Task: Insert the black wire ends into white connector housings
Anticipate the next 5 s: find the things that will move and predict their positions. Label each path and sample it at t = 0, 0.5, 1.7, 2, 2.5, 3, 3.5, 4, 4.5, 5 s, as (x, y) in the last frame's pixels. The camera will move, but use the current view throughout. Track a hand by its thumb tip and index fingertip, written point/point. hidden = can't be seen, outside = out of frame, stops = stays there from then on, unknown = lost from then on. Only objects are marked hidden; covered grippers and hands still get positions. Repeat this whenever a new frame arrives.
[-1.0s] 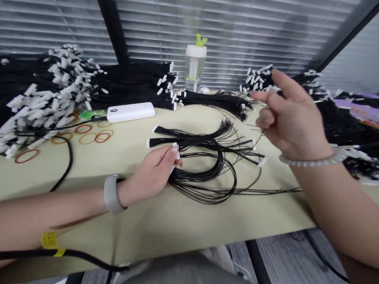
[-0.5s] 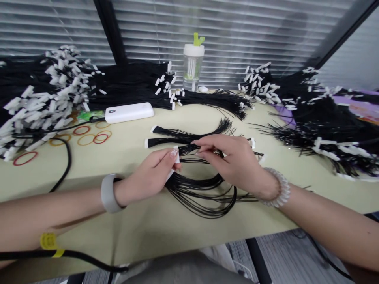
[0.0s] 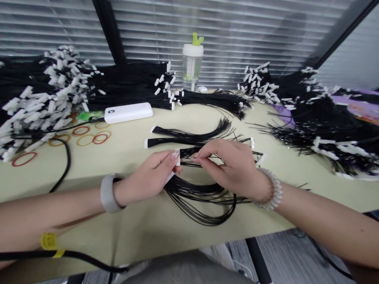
black wire harness with white connectors: (207, 197) (206, 197) (213, 190) (212, 194) (213, 200) (208, 187) (206, 190) (205, 196) stops
left hand: (180, 153)/(178, 174) (181, 153)/(179, 174) (168, 142)/(172, 157) (170, 141)/(173, 159) (171, 142)/(174, 160) (173, 144)/(175, 161) (176, 151)/(178, 167) (180, 157)/(180, 171) stops
right hand: (201, 158)/(200, 158) (200, 166)/(196, 168) (208, 174)/(222, 176) (198, 174)/(202, 181) (197, 181)/(197, 184) (246, 111)/(240, 107) (210, 151)/(211, 153) (198, 155)/(200, 161) stops

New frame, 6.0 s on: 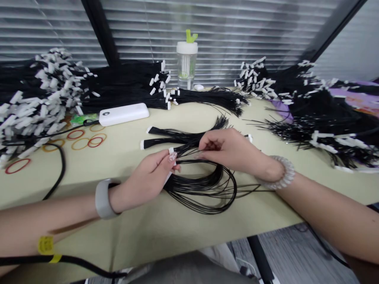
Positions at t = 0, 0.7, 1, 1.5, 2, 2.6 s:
black wire harness with white connectors: (204, 196) (205, 186) (205, 183) (209, 187) (209, 190) (204, 188)
left hand: (177, 153)/(177, 169) (163, 141)/(168, 154) (161, 140)/(167, 155) (161, 140)/(166, 154) (164, 141)/(169, 155) (168, 146)/(172, 162)
right hand: (199, 157)/(202, 155) (207, 171)/(222, 176) (207, 167)/(212, 166) (200, 179)/(215, 186) (197, 176)/(205, 180) (265, 89)/(260, 74)

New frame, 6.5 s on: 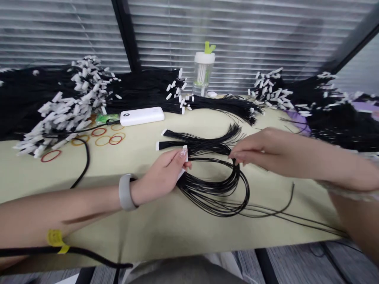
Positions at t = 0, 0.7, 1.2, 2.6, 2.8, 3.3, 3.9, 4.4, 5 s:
black wire harness with white connectors: (216, 201) (224, 203) (226, 207) (221, 190) (216, 191) (214, 192) (212, 194) (214, 197) (228, 202)
left hand: (188, 151)/(190, 169) (183, 145)/(185, 161) (185, 146)/(186, 161) (185, 147)/(187, 162) (185, 147)/(186, 162) (187, 150)/(189, 166) (189, 154)/(190, 169) (192, 157)/(192, 171) (186, 148)/(189, 163)
right hand: (243, 154)/(248, 163) (213, 190)/(217, 194) (211, 193)/(216, 197) (217, 165)/(221, 170) (239, 122)/(234, 125) (222, 132)/(221, 131) (205, 155)/(203, 153) (204, 157)/(204, 158) (218, 154)/(240, 146)

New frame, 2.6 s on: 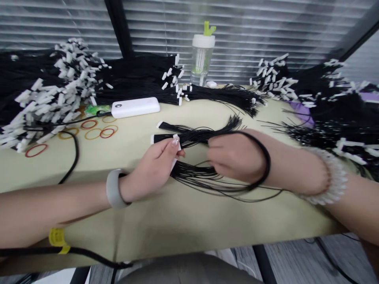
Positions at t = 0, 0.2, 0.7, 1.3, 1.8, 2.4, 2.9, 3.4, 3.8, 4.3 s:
black wire harness with white connectors: (219, 186) (213, 187) (212, 189) (209, 190) (211, 194) (226, 200) (226, 200) (221, 191) (218, 187) (220, 190)
left hand: (180, 140)/(183, 156) (180, 140)/(181, 156) (182, 143)/(184, 160) (184, 148)/(186, 164) (187, 151)/(188, 166) (181, 141)/(184, 158) (176, 137)/(181, 153) (173, 136)/(177, 149) (173, 136)/(178, 150) (175, 137)/(179, 152)
right hand: (215, 160)/(219, 165) (240, 111)/(234, 115) (221, 123)/(219, 122) (202, 149)/(199, 147) (201, 151)/(201, 152) (216, 148)/(241, 138) (222, 178)/(241, 185) (224, 181)/(220, 185) (222, 182)/(229, 191) (217, 179)/(222, 189)

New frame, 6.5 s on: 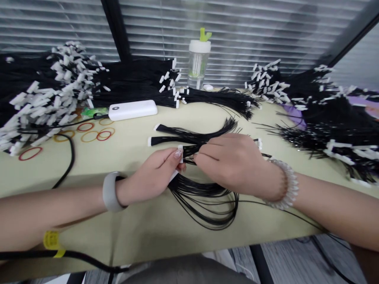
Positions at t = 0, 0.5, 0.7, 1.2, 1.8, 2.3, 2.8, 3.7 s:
black wire harness with white connectors: (207, 200) (207, 202) (207, 202) (208, 206) (223, 217) (209, 212) (212, 193) (207, 195)
left hand: (183, 151)/(182, 170) (185, 152)/(184, 172) (185, 153)/(183, 173) (186, 156)/(184, 174) (178, 145)/(179, 164) (170, 137)/(174, 153) (173, 140)/(177, 156) (180, 149)/(182, 163)
right hand: (201, 159)/(209, 166) (202, 158)/(214, 167) (197, 164)/(210, 170) (196, 164)/(206, 171) (207, 155)/(229, 144) (219, 188)/(231, 191) (274, 69)/(258, 68) (198, 149)/(193, 148)

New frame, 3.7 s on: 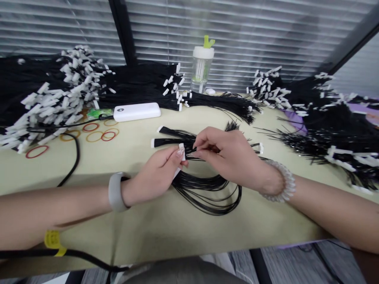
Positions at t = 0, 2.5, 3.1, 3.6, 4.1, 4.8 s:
black wire harness with white connectors: (210, 197) (137, 61) (137, 80) hidden hidden hidden
black wire harness with white connectors: (187, 143) (187, 143) (187, 143) (187, 143) (187, 143) (196, 123)
left hand: (184, 151)/(185, 165) (84, 59)/(83, 66) (121, 96)/(119, 94) (166, 134)/(160, 128) (168, 136)/(165, 131) outside
right hand: (201, 151)/(196, 150) (191, 46)/(192, 51) (178, 84)/(180, 82) (170, 127)/(176, 128) (169, 135)/(172, 135) (203, 84)/(202, 89)

